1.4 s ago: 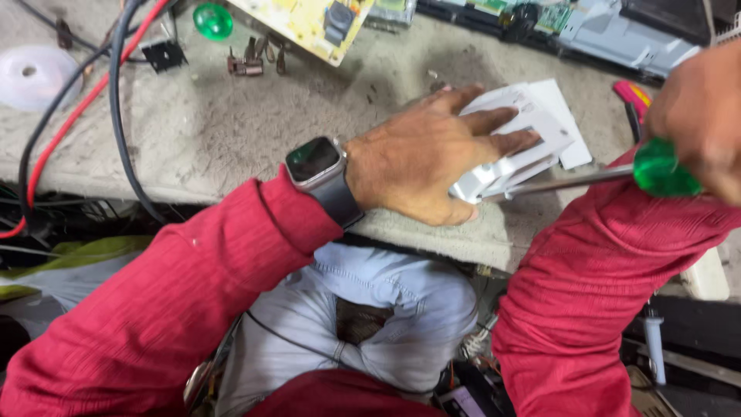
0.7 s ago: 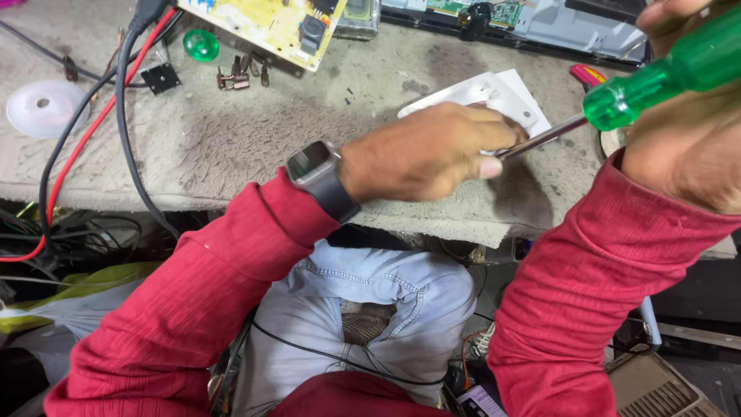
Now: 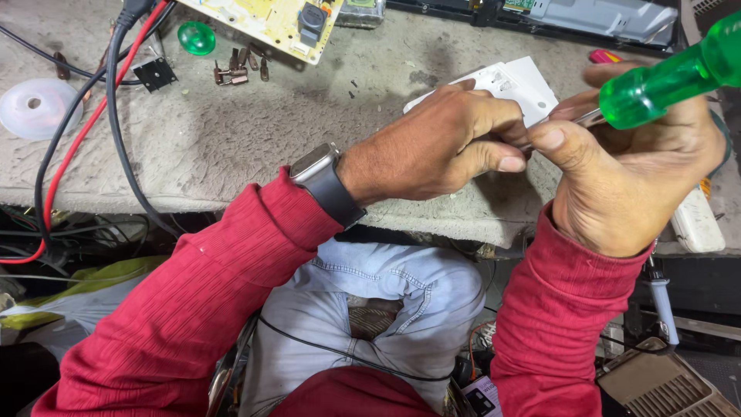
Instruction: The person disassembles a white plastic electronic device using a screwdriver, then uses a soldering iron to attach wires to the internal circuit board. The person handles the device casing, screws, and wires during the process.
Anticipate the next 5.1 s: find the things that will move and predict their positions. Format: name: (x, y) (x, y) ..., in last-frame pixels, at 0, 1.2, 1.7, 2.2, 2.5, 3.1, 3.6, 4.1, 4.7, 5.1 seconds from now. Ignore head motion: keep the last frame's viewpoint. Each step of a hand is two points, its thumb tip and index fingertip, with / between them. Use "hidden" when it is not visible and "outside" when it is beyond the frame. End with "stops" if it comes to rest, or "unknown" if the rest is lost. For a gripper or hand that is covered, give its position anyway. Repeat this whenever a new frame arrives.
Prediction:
green-handled screwdriver: (628, 101) (624, 97) (622, 92) (614, 70) (629, 102) outside (695, 128) (678, 133) (652, 136) (624, 146)
white device body with LCD: (486, 104) (492, 116) (493, 116) (486, 116) (487, 117) (495, 120) (493, 121) (480, 112) stops
left hand: (522, 169)/(513, 148) (507, 184)/(476, 151) (528, 186)/(525, 130) (527, 163)/(531, 125) (521, 182)/(510, 138) (488, 190)/(476, 151) (452, 165)/(467, 150) (446, 166)/(450, 139) (404, 164)/(390, 160) (362, 129)/(358, 120)
right hand: (531, 127)/(602, 94) (527, 126)/(557, 101) (532, 125)/(560, 93) (542, 130)/(563, 99) (532, 129)/(557, 109) (654, 137)/(664, 123) (636, 137)/(641, 123) (622, 142)/(623, 132) (612, 146)/(619, 138) (601, 154)/(612, 143)

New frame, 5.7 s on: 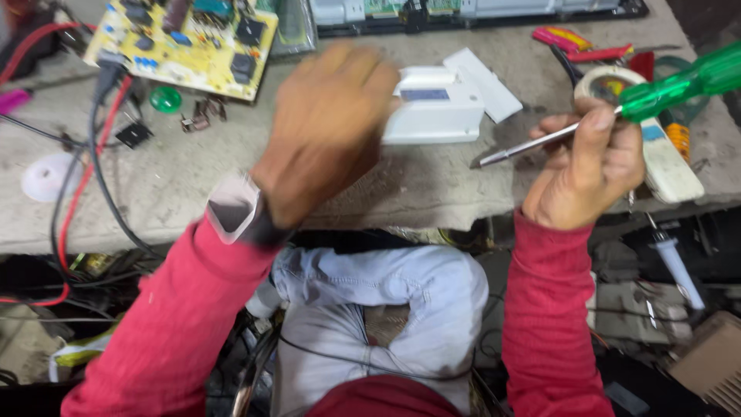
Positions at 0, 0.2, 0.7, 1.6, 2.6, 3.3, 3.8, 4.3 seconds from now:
green-handled screwdriver: (631, 105) (653, 114) (705, 87) (574, 73) (581, 74) (585, 59) (586, 58) (589, 67)
white device body with LCD: (426, 107) (437, 107) (443, 108) (443, 116) (438, 109) (412, 100) (406, 100) (405, 98)
left hand: (398, 107)/(386, 86) (457, 146)/(457, 46) (443, 162)/(459, 62) (443, 171)/(452, 76) (463, 157)/(471, 68) (519, 121)/(520, 125) (516, 135)/(507, 114) (514, 142)/(500, 115)
right hand: (603, 121)/(581, 113) (705, 89)/(633, 75) outside/(687, 25) (705, 2)/(651, 5) outside outside (521, 74)/(583, 46) (538, 75)/(581, 54)

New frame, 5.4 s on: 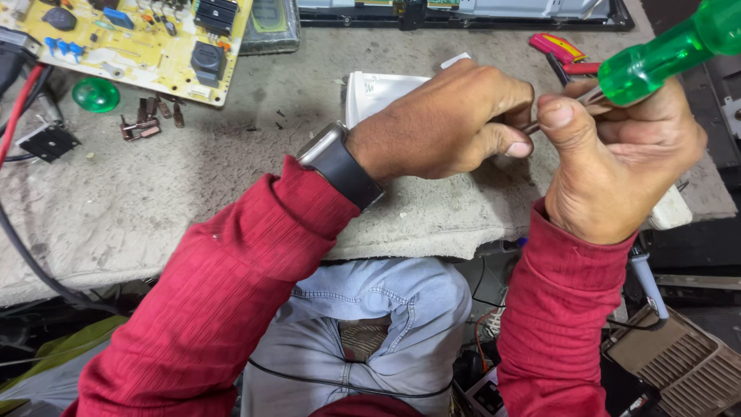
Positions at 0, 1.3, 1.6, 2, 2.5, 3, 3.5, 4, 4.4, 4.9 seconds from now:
green-handled screwdriver: (625, 79) (615, 70) (614, 67) (624, 63) (627, 62) (634, 61) (666, 68) (670, 110) (563, 129) (545, 126)
white device body with LCD: (401, 110) (393, 113) (390, 112) (390, 112) (387, 113) (391, 114) (404, 114) (417, 121) (408, 132) (408, 132)
left hand: (524, 149)/(515, 131) (525, 154)/(491, 137) (526, 166)/(494, 133) (526, 156)/(498, 124) (529, 154)/(517, 129) (517, 155)/(499, 135) (523, 155)/(509, 107) (461, 157)/(466, 128) (462, 153)/(457, 139) (475, 137)/(468, 122)
right hand: (543, 100)/(586, 90) (552, 108)/(562, 87) (538, 100)/(588, 87) (566, 107)/(560, 96) (552, 107)/(592, 81) (541, 103)/(570, 73) (552, 103)/(584, 73) (598, 118)/(618, 99) (571, 118)/(582, 105) (565, 112)/(568, 106)

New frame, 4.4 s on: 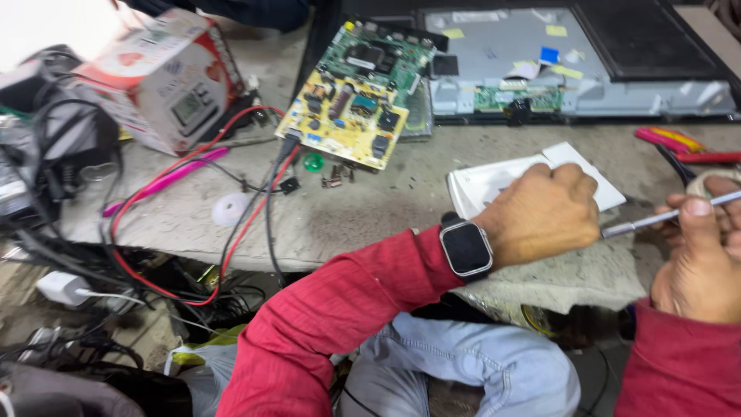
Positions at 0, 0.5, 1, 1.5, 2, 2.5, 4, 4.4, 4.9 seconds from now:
green-handled screwdriver: (683, 212) (663, 208) (657, 231) (696, 237) (675, 238) (710, 181) (635, 159) stops
white device body with LCD: (504, 193) (504, 193) (504, 193) (504, 193) (504, 193) (526, 197) (527, 143) (519, 162) (511, 205)
white front cover with window: hidden hidden hidden hidden hidden hidden (590, 191) (625, 203) (729, 170)
left hand: (567, 225)/(562, 213) (583, 214)/(576, 201) (552, 146)/(554, 126) (416, 186)/(420, 178) (419, 188)/(423, 185) (523, 248)/(503, 129) (514, 129)/(540, 125) (499, 127)/(529, 135) (507, 168)/(528, 178)
right hand: (693, 203)/(709, 192) (686, 197)/(692, 192) (681, 198)/(672, 198) (734, 205)/(708, 194) (696, 195)/(681, 195) (719, 216)/(729, 193) (640, 176)/(609, 125) (688, 190)/(640, 149) (667, 178)/outside

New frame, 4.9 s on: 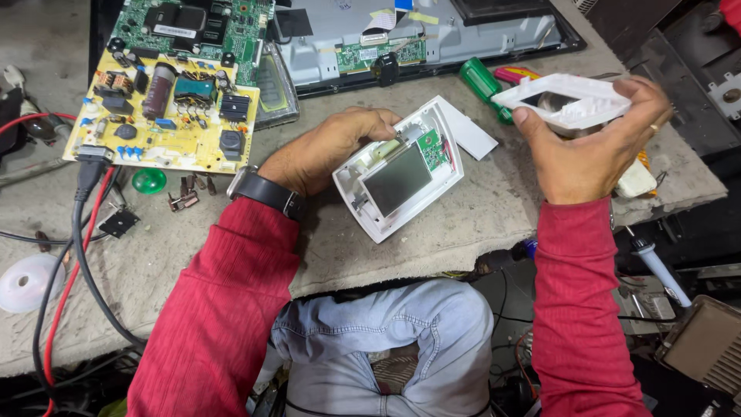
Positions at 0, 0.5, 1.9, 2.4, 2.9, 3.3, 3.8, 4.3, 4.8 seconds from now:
white front cover with window: (565, 100) (557, 103) (520, 131) hidden hidden hidden hidden hidden hidden
thin black cable with stripped wires: (347, 415) (347, 415) (347, 415) (347, 415) (347, 415) outside outside outside outside
left hand: (386, 133)/(408, 138) (397, 129)/(401, 146) (406, 106)/(397, 107) (313, 357)/(305, 336) (200, 403)/(215, 414) outside (339, 401)/(351, 389) (385, 395)/(393, 408) (381, 393)/(386, 393)
right hand: (521, 115)/(624, 86) (511, 150)/(593, 106) (527, 156)/(551, 142) unknown

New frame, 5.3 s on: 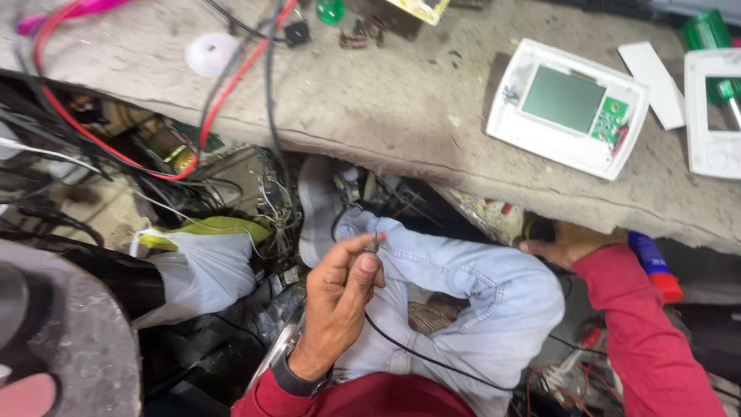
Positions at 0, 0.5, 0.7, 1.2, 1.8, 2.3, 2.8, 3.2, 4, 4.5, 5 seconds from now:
thin black cable with stripped wires: (411, 351) (387, 339) (393, 340) (379, 292) (387, 178) (386, 216) (377, 221) (376, 222) (371, 228) stops
round yellow flux tin: (540, 229) (545, 254) (518, 238) (422, 110) stops
blue-grey soldering iron: hidden hidden hidden hidden hidden hidden hidden (649, 132) (618, 113) (641, 112) (631, 113)
left hand: (372, 258)/(384, 241) (372, 222)/(368, 198) (378, 219)/(373, 198) (336, 154)/(314, 123) (348, 43)/(335, 30) (388, 70)/(389, 41) (401, 75)/(405, 55) (407, 87)/(410, 70) (410, 85)/(412, 75) (410, 84)/(414, 70) (412, 87)/(418, 75)
right hand: (520, 250)/(544, 195) (522, 282)/(548, 230) (485, 276)/(560, 183) (401, 161)/(465, 26) outside outside unknown

